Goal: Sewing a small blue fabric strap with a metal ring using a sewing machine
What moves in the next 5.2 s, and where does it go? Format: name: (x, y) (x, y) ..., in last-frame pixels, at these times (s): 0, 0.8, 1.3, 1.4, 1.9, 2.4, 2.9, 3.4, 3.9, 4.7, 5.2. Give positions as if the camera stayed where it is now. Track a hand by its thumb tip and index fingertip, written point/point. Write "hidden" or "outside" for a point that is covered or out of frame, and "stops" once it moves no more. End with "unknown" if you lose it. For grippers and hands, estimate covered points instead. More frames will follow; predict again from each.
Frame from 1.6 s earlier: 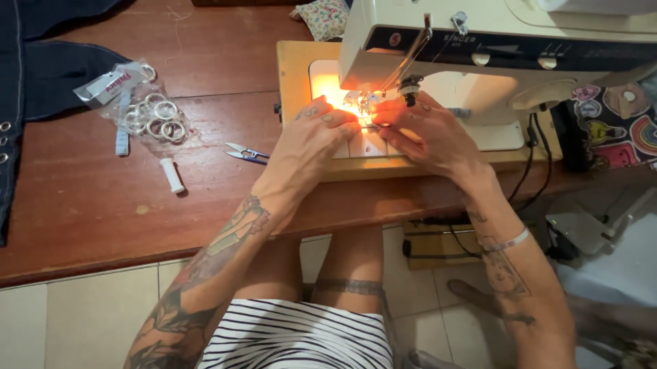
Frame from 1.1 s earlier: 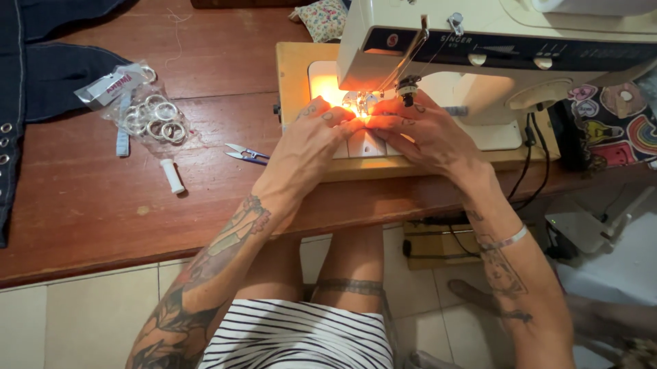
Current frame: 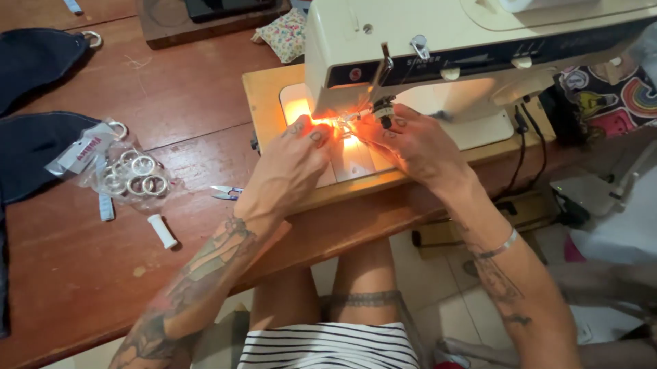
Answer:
left hand: (318, 155)/(324, 154) (322, 149)/(322, 153) (317, 143)/(320, 150) (318, 143)/(322, 150) (323, 136)/(323, 149) (321, 141)/(324, 152) (320, 139)/(319, 151) (314, 140)/(325, 150) (318, 140)/(325, 153) (317, 138)/(325, 145) (309, 138)/(320, 152)
right hand: (367, 141)/(368, 137) (367, 138)/(376, 139) (368, 138)/(367, 135) (375, 139)/(374, 138) (365, 137)/(370, 139) (373, 94)/(383, 92) (371, 142)/(367, 140) (361, 143)/(359, 139) (359, 146)/(357, 140) (367, 136)/(365, 129) (361, 141)/(358, 133)

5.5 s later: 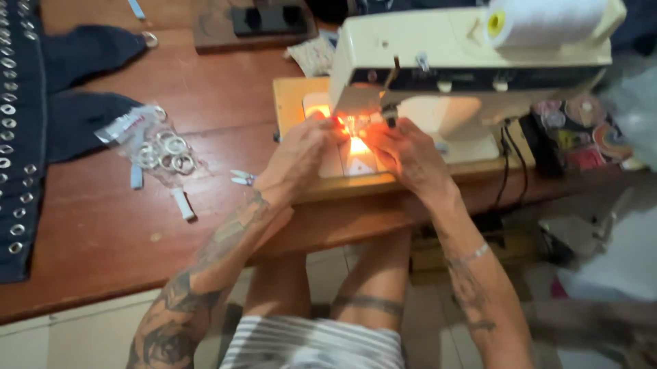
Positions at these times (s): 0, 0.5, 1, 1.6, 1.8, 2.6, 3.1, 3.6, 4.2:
left hand: (329, 137)/(345, 153) (332, 139)/(349, 147) (333, 144)/(335, 153) (329, 139)/(336, 151) (331, 142)/(335, 154) (329, 137)/(335, 152) (326, 138)/(333, 154) (327, 140)/(332, 150) (327, 138)/(333, 146)
right hand: (372, 149)/(377, 149) (366, 148)/(368, 144) (394, 116)/(394, 120) (370, 104)/(371, 83) (363, 116)/(371, 80) (367, 138)/(384, 140) (355, 139)/(377, 142) (354, 137)/(372, 134) (370, 145)/(368, 134)

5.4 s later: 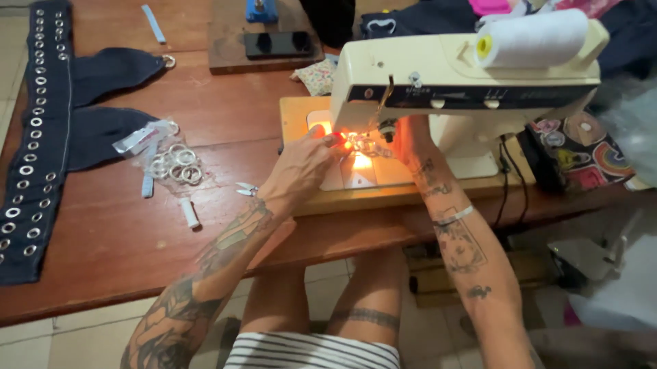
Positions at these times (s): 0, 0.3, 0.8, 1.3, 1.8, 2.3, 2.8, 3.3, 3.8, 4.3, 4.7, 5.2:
light blue fabric strap with metal ring: (365, 148) (364, 146) (356, 142) (354, 142) (353, 145) (354, 145) (354, 146) (353, 147) (354, 140) stops
left hand: (328, 151)/(332, 161) (325, 153)/(333, 160) (326, 150)/(332, 154) (325, 148)/(330, 157) (325, 152)/(331, 163) (330, 147)/(333, 157) (343, 149)/(336, 157) (338, 144)/(332, 156) (333, 142)/(332, 161) (337, 147)/(336, 149) (340, 147)/(346, 140) (333, 148)/(339, 144)
right hand: (373, 126)/(378, 123) (382, 137)/(391, 135) (367, 154)/(366, 150) (360, 149)/(360, 148) (369, 155)/(360, 144) (360, 150)/(362, 148) (361, 153)/(364, 151) (359, 152)/(361, 149) (365, 147)/(364, 138) (369, 146)/(375, 138) (368, 148)/(373, 139) (364, 147)/(367, 134)

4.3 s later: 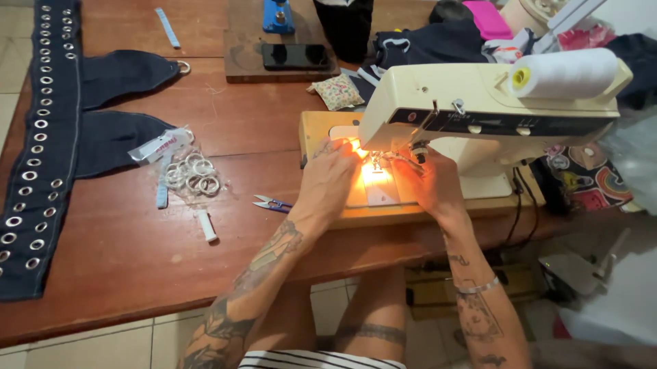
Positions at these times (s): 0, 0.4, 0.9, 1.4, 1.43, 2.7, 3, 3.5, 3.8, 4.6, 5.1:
light blue fabric strap with metal ring: (380, 157) (378, 156) (376, 155) (376, 155) (375, 155) (390, 153) stops
left hand: (359, 164)/(357, 165) (358, 163)/(363, 157) (352, 163)/(357, 160) (354, 167)/(354, 168) (354, 166)/(354, 167) (335, 173)/(346, 177) (345, 178)/(347, 182) (341, 177)/(346, 183) (338, 175)/(344, 182) (339, 179)/(348, 183) (342, 180)/(345, 184)
right hand: (393, 164)/(398, 157) (391, 167)/(395, 158) (388, 165)/(390, 153) (388, 165)/(388, 152) (388, 165)/(388, 152) (628, 121)/(620, 84) (609, 81)/(569, 59) (606, 87)/(590, 71) (615, 97)/(591, 58) (610, 81)/(571, 61) (616, 76)/(573, 58)

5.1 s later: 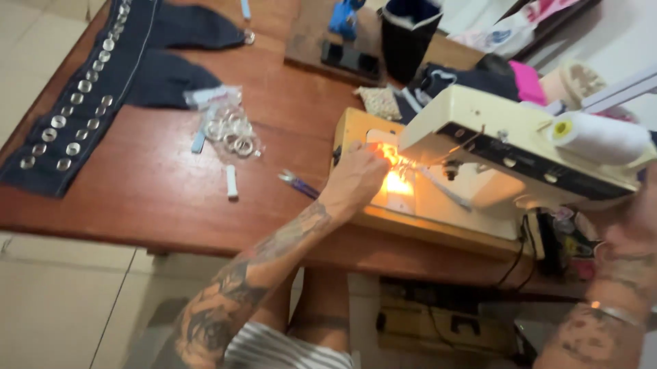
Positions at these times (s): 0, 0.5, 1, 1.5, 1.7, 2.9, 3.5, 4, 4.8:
light blue fabric strap with metal ring: (418, 169) (418, 168) (408, 173) (409, 171) (408, 170) (405, 169) (405, 171) (362, 156) (343, 181)
left hand: (367, 179)/(370, 182) (376, 167)/(372, 169) (390, 167)/(379, 164) (390, 170)/(375, 165) (389, 170)/(375, 166) (382, 171)/(370, 165) (371, 172)/(367, 174) (335, 168)/(333, 168) (325, 193)/(318, 199)
right hand: (649, 145)/(610, 123) (645, 172)/(619, 136) (444, 190)/(438, 182) (453, 162)/(450, 154) (453, 152)/(448, 143) (447, 160)/(442, 152) (439, 175)/(433, 181) (408, 202)/(414, 192) (362, 191)/(362, 175)

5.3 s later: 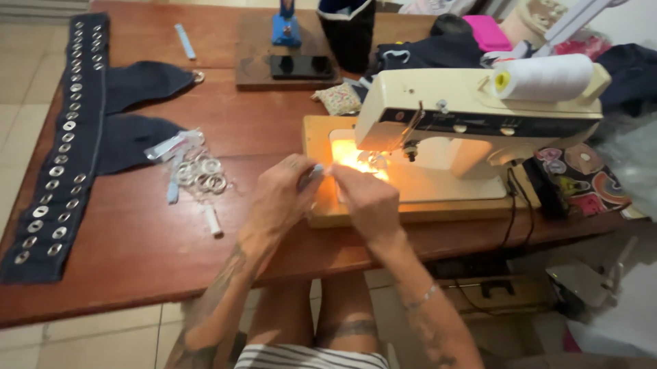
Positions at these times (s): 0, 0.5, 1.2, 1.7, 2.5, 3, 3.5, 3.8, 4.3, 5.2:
light blue fabric strap with metal ring: (316, 172) (309, 168) (266, 155) (253, 196) (272, 234) (279, 224) (278, 226) (277, 232) (279, 236) (226, 260)
dark blue thread snips: (267, 216) (267, 216) (267, 216) (266, 211) (306, 213) (304, 201) (304, 206) (308, 226) (291, 227) (242, 215)
left hand: (323, 176)/(318, 167) (297, 172)/(294, 178) (264, 163)/(259, 160) (270, 185)/(272, 176) (281, 250)/(273, 228) (289, 220)/(285, 204) (290, 215)/(286, 211) (291, 222)/(286, 220) (292, 228)/(286, 224) (246, 278)/(245, 267)
right hand: (343, 174)/(330, 170) (325, 174)/(321, 169) (324, 230)/(327, 219) (288, 223)/(289, 207) (292, 211)/(291, 209) (289, 200)/(292, 202) (290, 202)/(291, 208) (328, 219)/(303, 235) (304, 224)/(297, 243) (286, 223)/(271, 226)

